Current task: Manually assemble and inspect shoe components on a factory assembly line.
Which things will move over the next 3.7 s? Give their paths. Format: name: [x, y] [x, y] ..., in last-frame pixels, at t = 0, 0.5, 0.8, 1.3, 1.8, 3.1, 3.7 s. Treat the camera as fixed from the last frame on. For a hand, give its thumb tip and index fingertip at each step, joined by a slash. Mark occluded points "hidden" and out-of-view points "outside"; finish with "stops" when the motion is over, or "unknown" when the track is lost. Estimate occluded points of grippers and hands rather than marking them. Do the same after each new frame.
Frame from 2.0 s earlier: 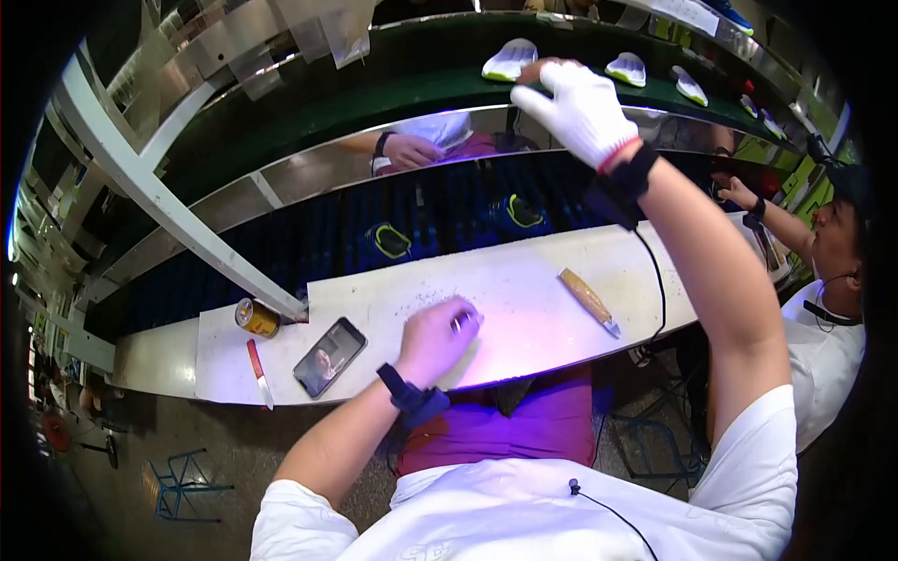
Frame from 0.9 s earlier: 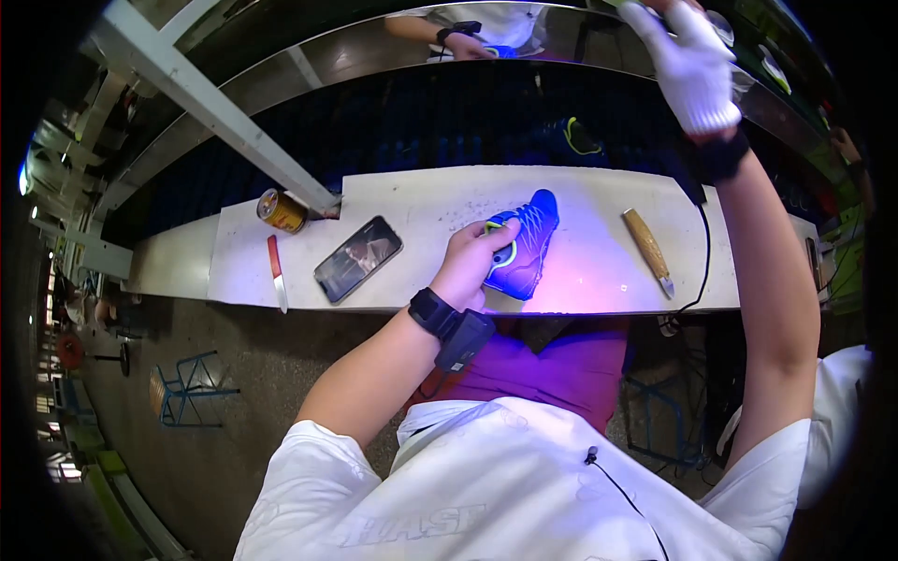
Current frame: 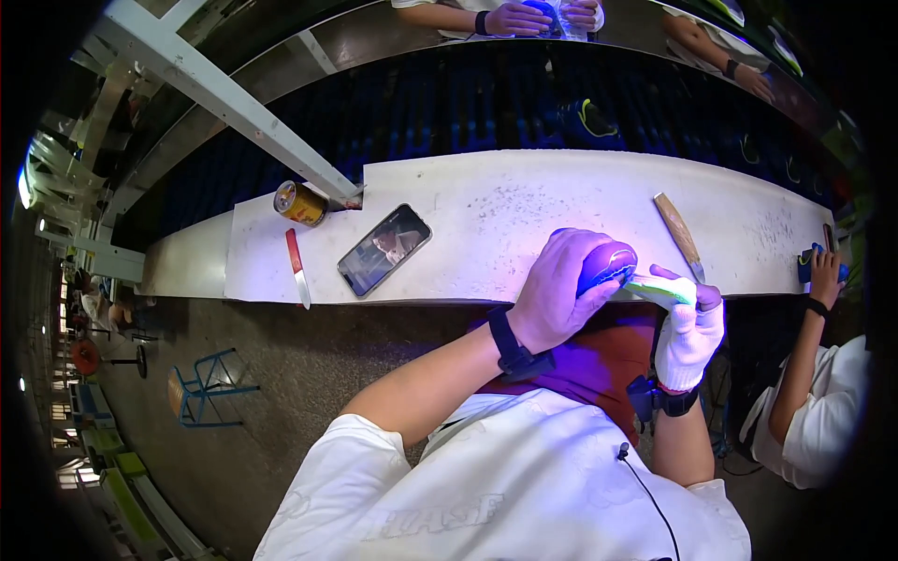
blue shoe upper: [603, 264] [594, 267] [605, 264] [606, 278] [598, 284] [514, 290] [519, 292]
white and green shoe sole: [654, 290] [628, 319] [612, 314] [598, 325] [597, 336] [504, 328] [517, 333]
left hand: [619, 286]/[605, 238] [609, 301]/[608, 253] [593, 304]/[596, 285] [588, 340]/[560, 314] [586, 354]/[553, 334] [494, 340]/[489, 298] [504, 351]/[497, 262]
right hand: [676, 306]/[676, 289] [642, 335]/[657, 312] [629, 318]/[640, 306] [600, 329]/[617, 317] [589, 345]/[613, 332] [525, 332]/[551, 303] [524, 331]/[547, 315]

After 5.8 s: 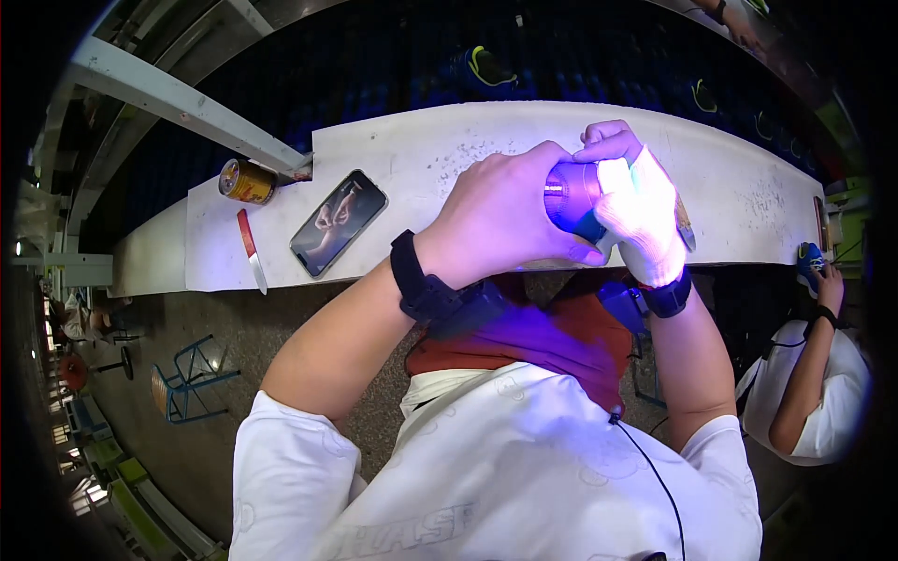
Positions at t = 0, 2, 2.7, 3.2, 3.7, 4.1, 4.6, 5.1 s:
blue shoe upper: [572, 196] [550, 250] hidden hidden hidden hidden hidden hidden
white and green shoe sole: [616, 189] [558, 293] hidden hidden hidden hidden hidden hidden
blue shoe upper: [483, 67] [483, 67] [483, 67] [483, 67] [400, 75] [539, 213] [571, 181] [594, 233]
white and green shoe sole: hidden hidden outside outside hidden outside [661, 243] [611, 292]
left hand: [583, 257]/[564, 168] [574, 314]/[550, 234] [589, 296]/[480, 105] [464, 99]/[422, 76] [410, 77]/[383, 88] [532, 185]/[530, 172] [592, 202]/[565, 179] [571, 280]/[562, 264]
right hand: [589, 202]/[581, 153] [583, 280]/[593, 210] unknown

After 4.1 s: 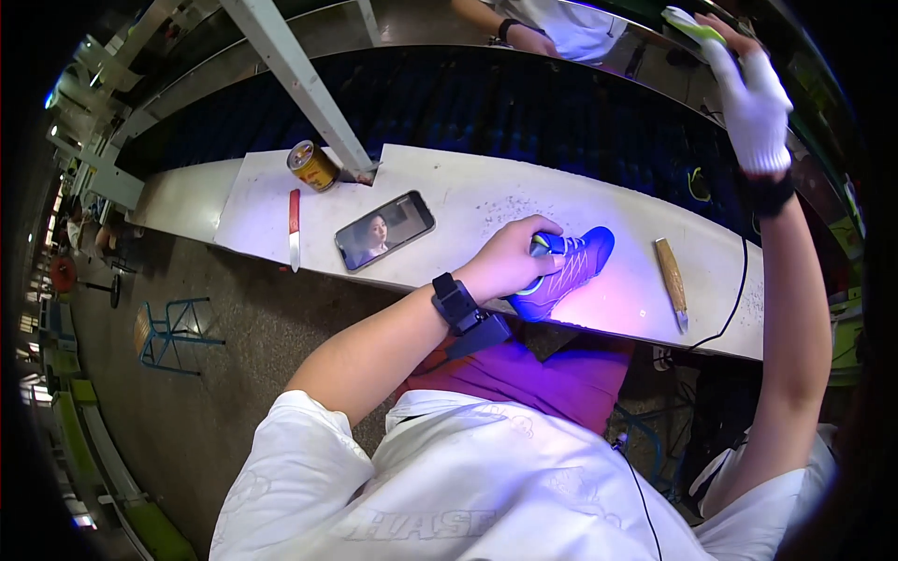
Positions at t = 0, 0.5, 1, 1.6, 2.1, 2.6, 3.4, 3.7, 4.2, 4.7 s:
blue shoe upper: [564, 269] [595, 253] [603, 291] [600, 316] [604, 309] [557, 301] [508, 299] [591, 295] [601, 307] [615, 312]
white and green shoe sole: [693, 28] [654, 319] [606, 342] [581, 355] [574, 351] [521, 342] [508, 339] [599, 335] [614, 354] [620, 354]
left hand: [559, 249]/[560, 238] [604, 275]/[586, 252] [573, 332]/[571, 316] [553, 374]/[528, 345] [549, 353]/[549, 327] [510, 389]/[517, 315] [479, 343]/[466, 264] [546, 354]/[588, 302] [582, 375]/[573, 349] [588, 364]/[588, 336]
right hand: [708, 47]/[715, 36] [688, 325]/[688, 316] [606, 362]/[624, 342] [561, 367]/[582, 358] [531, 379]/[569, 372] [519, 360]/[538, 333] [489, 349]/[514, 334] [575, 377]/[632, 314] [590, 379]/[624, 326] [623, 379]/[644, 346]

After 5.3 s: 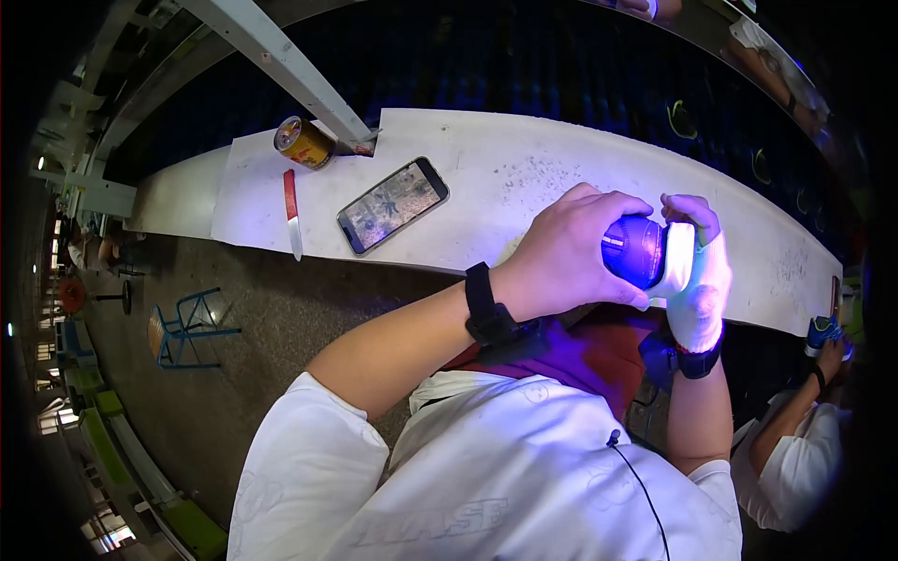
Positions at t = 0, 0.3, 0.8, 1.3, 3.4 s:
blue shoe upper: [631, 250] [622, 241] [588, 222] [663, 240] hidden
white and green shoe sole: [676, 259] [658, 238] [622, 218] [679, 228] hidden
left hand: [630, 301]/[645, 215] [621, 299]/[612, 221] [604, 252]/[588, 213] [668, 282]/[629, 217] [552, 333]/[537, 261]
right hand: [692, 298]/[674, 201] [648, 241]/[639, 172] [609, 163]/[594, 163] [706, 215]/[661, 201] unknown

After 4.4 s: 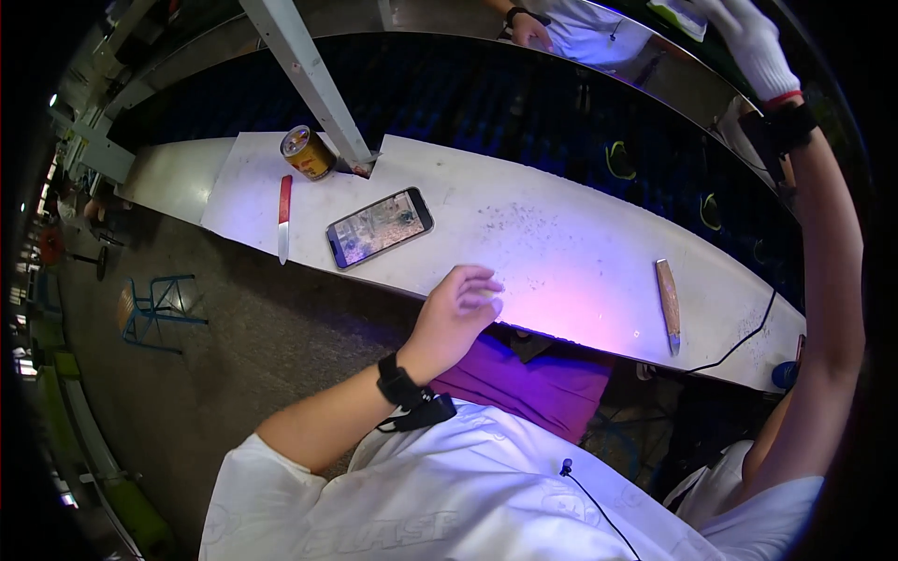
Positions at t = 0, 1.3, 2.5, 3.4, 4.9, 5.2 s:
blue shoe upper: [617, 160] [564, 312] [522, 371] [614, 386] [552, 352] [544, 346]
white and green shoe sole: [679, 17] hidden [629, 387] [542, 392] [465, 367] [459, 365]
left hand: [518, 306]/[510, 272] [558, 263]/[554, 240] [588, 339]/[593, 293] [537, 407]/[517, 371] [482, 416]/[501, 337] [480, 409]/[494, 337]
right hand: [743, 26]/[739, 11] [721, 35]/[728, 44] [658, 416]/[666, 387] [544, 407]/[568, 394] [501, 375]/[518, 360] [495, 376]/[516, 361]

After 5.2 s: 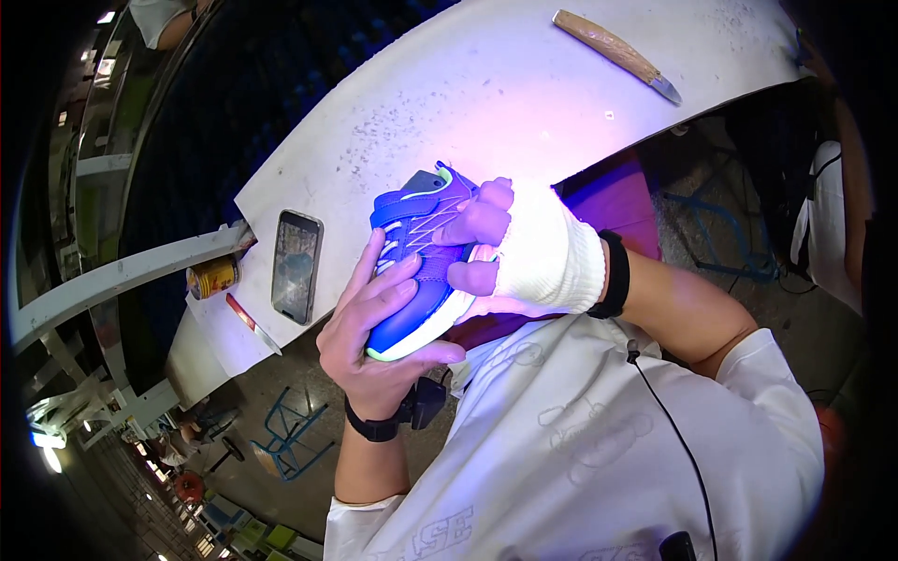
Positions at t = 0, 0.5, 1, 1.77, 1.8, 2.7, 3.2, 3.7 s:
blue shoe upper: [421, 259] [405, 268] [410, 256] [510, 197] [510, 196] [576, 156] [451, 162] [409, 170]
white and green shoe sole: [432, 324] [423, 312] [447, 287] [570, 247] [569, 249] [607, 192] [507, 132] [458, 112]
left hand: [476, 358]/[410, 283] [423, 331]/[388, 296] [438, 301]/[368, 240] [565, 256]/[520, 239] [565, 258]/[517, 244] [572, 219]/[553, 178] [507, 213]/[435, 92] [477, 194]/[411, 145]
right hand: [465, 306]/[465, 274] [456, 305]/[462, 244] [451, 278]/[454, 261] [554, 314]/[544, 210] [550, 306]/[541, 209] [621, 212]/[610, 149] [567, 132]/[506, 69] [417, 41]/[411, 63]

